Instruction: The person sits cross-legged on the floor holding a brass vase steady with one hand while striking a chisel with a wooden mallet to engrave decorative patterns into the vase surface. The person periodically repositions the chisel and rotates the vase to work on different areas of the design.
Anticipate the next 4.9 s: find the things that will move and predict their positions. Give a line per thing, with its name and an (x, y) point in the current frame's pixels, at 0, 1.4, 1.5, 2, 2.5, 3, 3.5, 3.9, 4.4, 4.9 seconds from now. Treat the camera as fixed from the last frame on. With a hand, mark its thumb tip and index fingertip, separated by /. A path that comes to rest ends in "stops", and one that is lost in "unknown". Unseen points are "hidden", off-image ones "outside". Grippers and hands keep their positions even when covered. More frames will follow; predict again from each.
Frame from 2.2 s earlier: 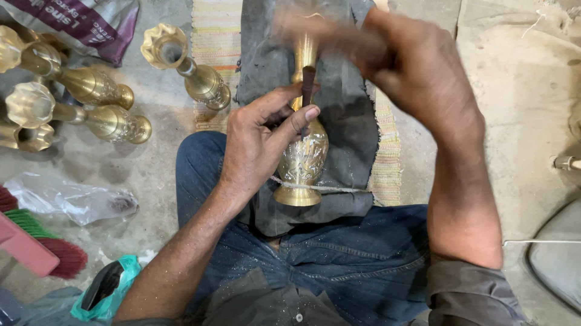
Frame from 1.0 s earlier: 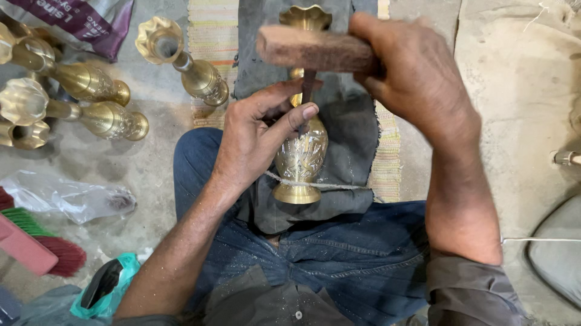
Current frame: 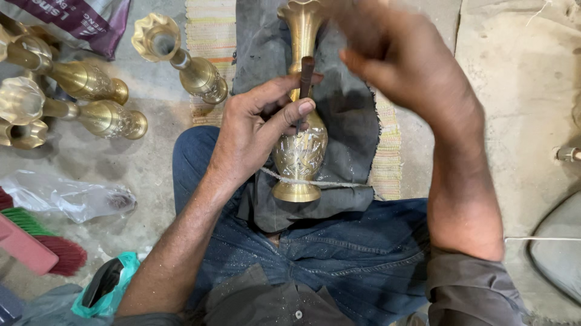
wooden mallet stick: (363, 25) (376, 12) (354, 45) (357, 19) (381, 13) (363, 22) (387, 5) (348, 41) (349, 25) (371, 17)
dark metal chisel: (305, 87) (304, 84) (304, 83) (298, 94) (300, 99) (299, 90) (308, 82) stops
left hand: (309, 108)/(312, 77) (310, 104)/(312, 76) (311, 103)/(311, 78) (306, 111)/(308, 85) (307, 121)/(306, 92) (307, 111)/(305, 84) (314, 98)/(316, 77) (313, 99)/(313, 78) (313, 100)/(315, 74) (313, 99)/(316, 72)
right hand: (349, 56)/(374, 42) (357, 49)/(380, 30) (361, 59)/(372, 33) (353, 51)/(371, 23) (376, 50)/(382, 5) (366, 49)/(383, 20) (361, 28)/(381, 16) (353, 53)/(374, 40) (357, 54)/(372, 32) (355, 52)/(375, 31)

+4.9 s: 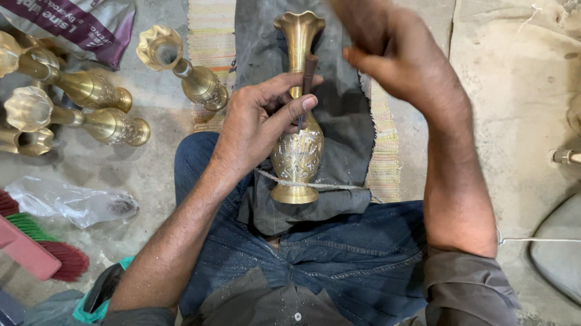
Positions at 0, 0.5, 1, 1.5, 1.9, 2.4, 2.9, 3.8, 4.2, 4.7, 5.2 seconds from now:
wooden mallet stick: (365, 25) (386, 16) (370, 23) (339, 49) (336, 49) (322, 107) (329, 95) (342, 119) (337, 121) (352, 126) (347, 130)
dark metal chisel: (306, 90) (300, 88) (300, 89) (299, 89) (298, 89) (230, 160) (266, 181) (276, 142) (278, 133) hidden hidden
engraved brass vase: (300, 133) (300, 133) (300, 133) (300, 133) (300, 133) (293, 125) (295, 118) (301, 113) (299, 108) stops
left hand: (310, 104)/(313, 79) (303, 104)/(309, 82) (303, 104)/(311, 81) (303, 105)/(310, 80) (300, 103)/(307, 77) (237, 162)/(238, 147) (271, 186)/(273, 170) (297, 149)/(286, 125) (298, 147)/(285, 139) (297, 153)/(282, 145) (293, 151)/(281, 144)
right hand: (350, 59)/(369, 39) (357, 37)/(376, 28) (348, 56)/(368, 38) (346, 60)/(356, 39) (349, 63)/(364, 42) (296, 138)/(327, 113) (300, 125)/(331, 109) (311, 137)/(335, 123) (344, 130)/(347, 95) (378, 122)/(387, 115) (382, 125)/(379, 110)

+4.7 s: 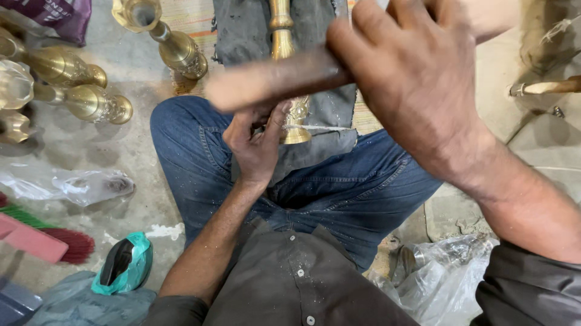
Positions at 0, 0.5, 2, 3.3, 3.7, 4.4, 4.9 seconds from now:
wooden mallet stick: (336, 67) (332, 70) (360, 86) (354, 97) (355, 98) (297, 66) (352, 77)
dark metal chisel: hidden hidden hidden hidden hidden (235, 36) (312, 91)
engraved brass vase: (284, 50) (284, 50) (284, 50) (284, 50) (284, 50) (281, 80) (286, 61)
left hand: (285, 108)/(270, 102) (281, 107)/(269, 102) (284, 114)/(273, 102) (277, 123)/(265, 112) (276, 127)/(248, 108) (239, 22)/(232, 13) (311, 111)/(318, 85)
right hand: (359, 61)/(366, 52) (362, 63)/(359, 46) (386, 78)/(389, 69) (374, 84)/(379, 78) (372, 83)/(378, 76) (282, 101)/(308, 68) (352, 107)/(371, 82)

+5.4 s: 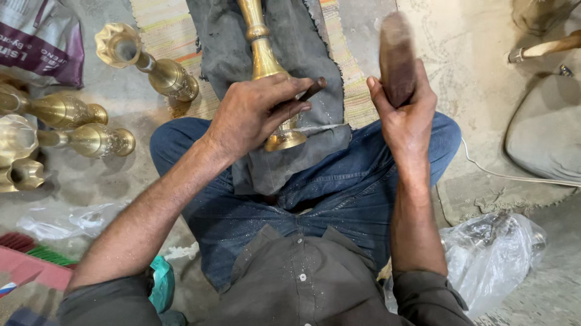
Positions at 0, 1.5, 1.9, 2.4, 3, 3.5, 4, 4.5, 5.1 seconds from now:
wooden mallet stick: (398, 65) (398, 76) (379, 88) (414, 80) (391, 104) (418, 93) (362, 106) (350, 53) (296, 57)
dark metal chisel: (307, 94) (304, 100) (306, 102) (303, 107) (305, 114) (303, 115) (288, 115) (230, 140) (243, 214)
engraved brass vase: (267, 65) (267, 65) (267, 65) (267, 65) (267, 65) (267, 65) (267, 65) (267, 65) (264, 79)
left hand: (306, 110)/(309, 85) (300, 118)/(304, 91) (300, 119)/(307, 94) (296, 122)/(306, 99) (294, 128)/(307, 102) (294, 128)/(306, 103) (290, 129)/(300, 105) (251, 134)/(241, 118) (259, 214)/(253, 198)
right hand: (372, 87)/(388, 82) (374, 96)/(390, 87) (379, 101)/(389, 90) (376, 93)/(395, 84) (384, 98)/(392, 89) (390, 88)/(399, 87) (378, 98)/(386, 95) (318, 81)/(341, 55) (256, 94)/(294, 43)

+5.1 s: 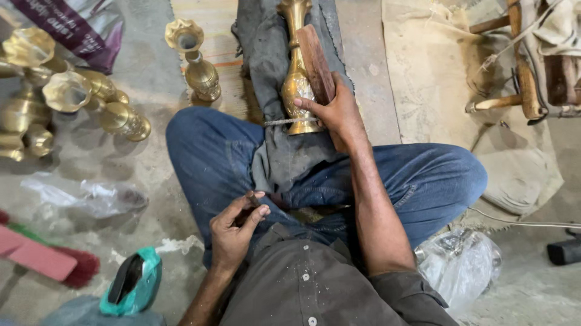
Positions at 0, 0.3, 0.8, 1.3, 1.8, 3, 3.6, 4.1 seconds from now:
wooden mallet stick: (318, 72) (327, 83) (319, 91) (306, 88) (315, 97) (382, 109) (370, 107) (392, 87)
dark metal chisel: (247, 206) (239, 191) (244, 166) (257, 141) (282, 80) (330, 94) (327, 92) (325, 90)
engraved brass vase: (298, 80) (298, 80) (297, 84) (298, 86) (305, 79) (313, 66) stops
left hand: (262, 208)/(258, 192) (252, 195)/(248, 180) (254, 172)/(250, 159) (267, 148)/(260, 134) (291, 94)/(286, 77) (323, 106)/(331, 95) (320, 104)/(329, 91) (318, 101)/(327, 88)
right hand: (283, 95)/(315, 64) (297, 107)/(322, 87) (295, 121)/(320, 98) (300, 115)/(312, 97) (305, 120)/(311, 106) (366, 107)/(378, 103) stops

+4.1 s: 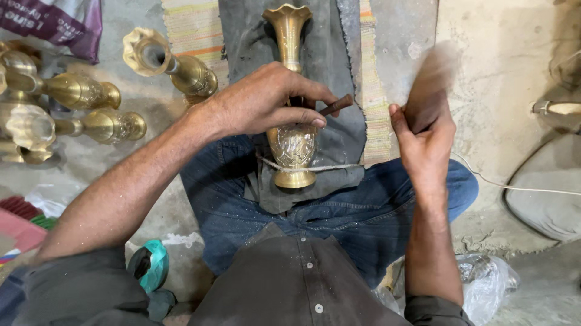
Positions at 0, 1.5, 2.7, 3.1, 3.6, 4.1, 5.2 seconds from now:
wooden mallet stick: (428, 92) (390, 33) (374, 66) (364, 58) (379, 79) (371, 78) (385, 90)
dark metal chisel: (330, 109) (300, 93) (292, 100) (290, 104) (290, 113) (290, 118) (297, 117)
left hand: (319, 126)/(335, 104) (302, 113)/(302, 86) (298, 116)/(294, 89) (296, 124)/(290, 98) (294, 125)/(289, 98) (294, 134)/(291, 112) (298, 136)/(294, 112)
right hand: (393, 112)/(407, 115) (380, 72)/(400, 56) (383, 71)/(389, 53) (383, 71)/(382, 50) (388, 80)/(394, 65) (377, 88)/(387, 66) (385, 101)/(403, 78)

